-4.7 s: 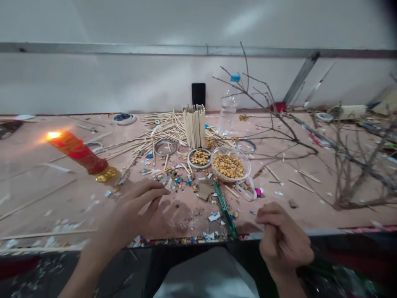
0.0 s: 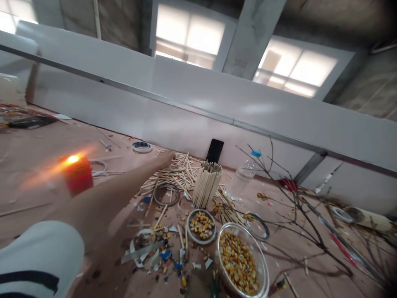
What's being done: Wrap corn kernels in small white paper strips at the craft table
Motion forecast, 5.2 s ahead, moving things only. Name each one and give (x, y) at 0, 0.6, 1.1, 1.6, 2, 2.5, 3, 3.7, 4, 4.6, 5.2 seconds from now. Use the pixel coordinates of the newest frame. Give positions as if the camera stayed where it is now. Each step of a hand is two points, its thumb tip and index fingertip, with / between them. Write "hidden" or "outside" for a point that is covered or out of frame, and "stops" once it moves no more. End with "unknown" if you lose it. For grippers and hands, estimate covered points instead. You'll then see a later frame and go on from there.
corn kernel cluster on white paper: hidden (177, 218) (169, 256) (168, 268) (169, 276) (175, 258) (171, 262) (170, 267) (170, 272) (174, 248) (172, 268)
left hand: (178, 163)/(177, 158) (176, 216)/(184, 206) (164, 264)/(174, 247) (165, 280)/(175, 258) (170, 283)/(173, 268) (173, 262)/(181, 245) (172, 264)/(178, 247) (168, 286)/(167, 266) (169, 287)/(166, 272) unknown

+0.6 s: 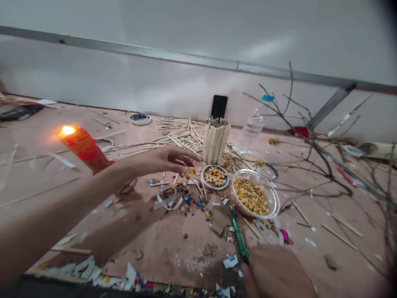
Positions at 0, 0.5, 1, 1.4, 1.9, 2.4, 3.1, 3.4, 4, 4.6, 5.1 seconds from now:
corn kernel cluster on white paper: (192, 171) (191, 198) (192, 206) (194, 210) (196, 199) (194, 202) (194, 205) (195, 208) (194, 193) (196, 206) (192, 213)
left hand: (190, 169)/(196, 161) (188, 203)/(193, 191) (191, 212)/(196, 198) (196, 214)/(196, 205) (195, 200)/(200, 189) (195, 202)/(197, 191) (195, 215)/(191, 204) (196, 216)/(191, 208) unknown
right hand: (224, 258)/(234, 265) (196, 205)/(199, 214) (200, 203)/(195, 202) (200, 206)/(197, 214) (205, 206)/(204, 215) (201, 205)/(196, 203) (201, 208)/(194, 206) (200, 208)/(196, 211) (202, 209)/(199, 205) (199, 209)/(196, 211) (198, 213)/(194, 218)

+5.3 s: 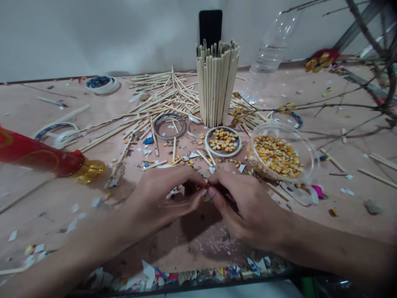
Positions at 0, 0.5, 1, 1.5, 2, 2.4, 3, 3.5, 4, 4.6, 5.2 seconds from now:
corn kernel cluster on white paper: (207, 190) (206, 188) (203, 190) (204, 187) (205, 186) (206, 201) (204, 206) (207, 182) (205, 187) (206, 178) (205, 182)
left hand: (201, 194)/(205, 191) (198, 191)/(202, 188) (200, 194)/(203, 192) (202, 197)/(201, 199) (203, 191)/(206, 185) (200, 192)/(202, 197) (202, 196)/(196, 202) (202, 182)/(198, 186) unknown
right hand: (214, 189)/(207, 196) (218, 188)/(217, 200) (209, 197)/(207, 202) (209, 201)/(209, 206) (215, 188)/(212, 195) (209, 195)/(207, 206) (210, 192)/(210, 208) (214, 183)/(207, 192) (212, 195)/(210, 202) (214, 179)/(210, 191) (212, 188)/(207, 194)

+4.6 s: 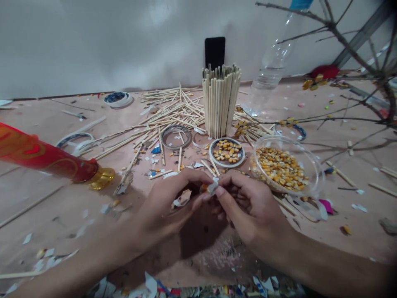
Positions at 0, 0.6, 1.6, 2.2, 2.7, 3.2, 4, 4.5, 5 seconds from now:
corn kernel cluster on white paper: (210, 188) (209, 192) (207, 205) (208, 201) (209, 198) hidden hidden hidden (210, 202)
left hand: (206, 194)/(213, 184) (208, 198)/(222, 173) (204, 211)/(215, 201) (204, 202)/(203, 213) (207, 217)/(208, 212) (202, 224)/(214, 225) (194, 197)/(204, 201) unknown
right hand: (218, 190)/(215, 202) (216, 198)/(211, 205) (211, 209)/(204, 210) (216, 209)/(206, 213) (213, 208)/(196, 190) (183, 218)/(188, 211) (201, 204)/(201, 198) unknown

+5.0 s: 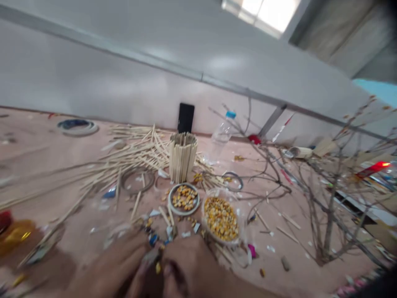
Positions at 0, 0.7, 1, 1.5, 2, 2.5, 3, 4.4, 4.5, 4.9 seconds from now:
right hand: (139, 285)/(152, 266) (164, 265)/(159, 267) (162, 266)/(155, 267) (164, 255)/(161, 252) (166, 271)/(155, 260) (166, 268)/(158, 254) (166, 280)/(153, 263) (167, 272)/(155, 262) (166, 272)/(158, 260) (164, 276)/(153, 283)

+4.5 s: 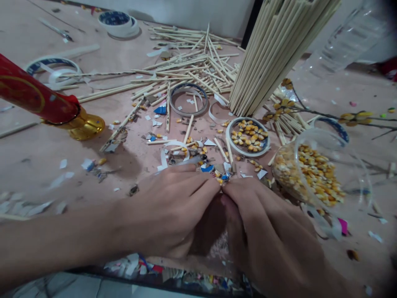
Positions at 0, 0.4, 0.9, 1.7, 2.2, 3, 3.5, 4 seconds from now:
corn kernel cluster on white paper: (221, 190) hidden hidden (222, 198) (224, 192) hidden hidden (227, 214)
left hand: (206, 204)/(212, 207) (203, 212)/(207, 216) (221, 235)/(211, 225) (224, 213)/(210, 218) (219, 209)/(211, 215) (192, 223)/(206, 230) (221, 225)/(215, 235) (222, 218)/(208, 231)
right hand: (235, 204)/(223, 188) (229, 206)/(213, 205) (222, 213)/(221, 231) (231, 201)/(219, 187) (235, 203)/(225, 198) (229, 218)/(214, 208) (230, 215)/(227, 222) (229, 215)/(232, 218)

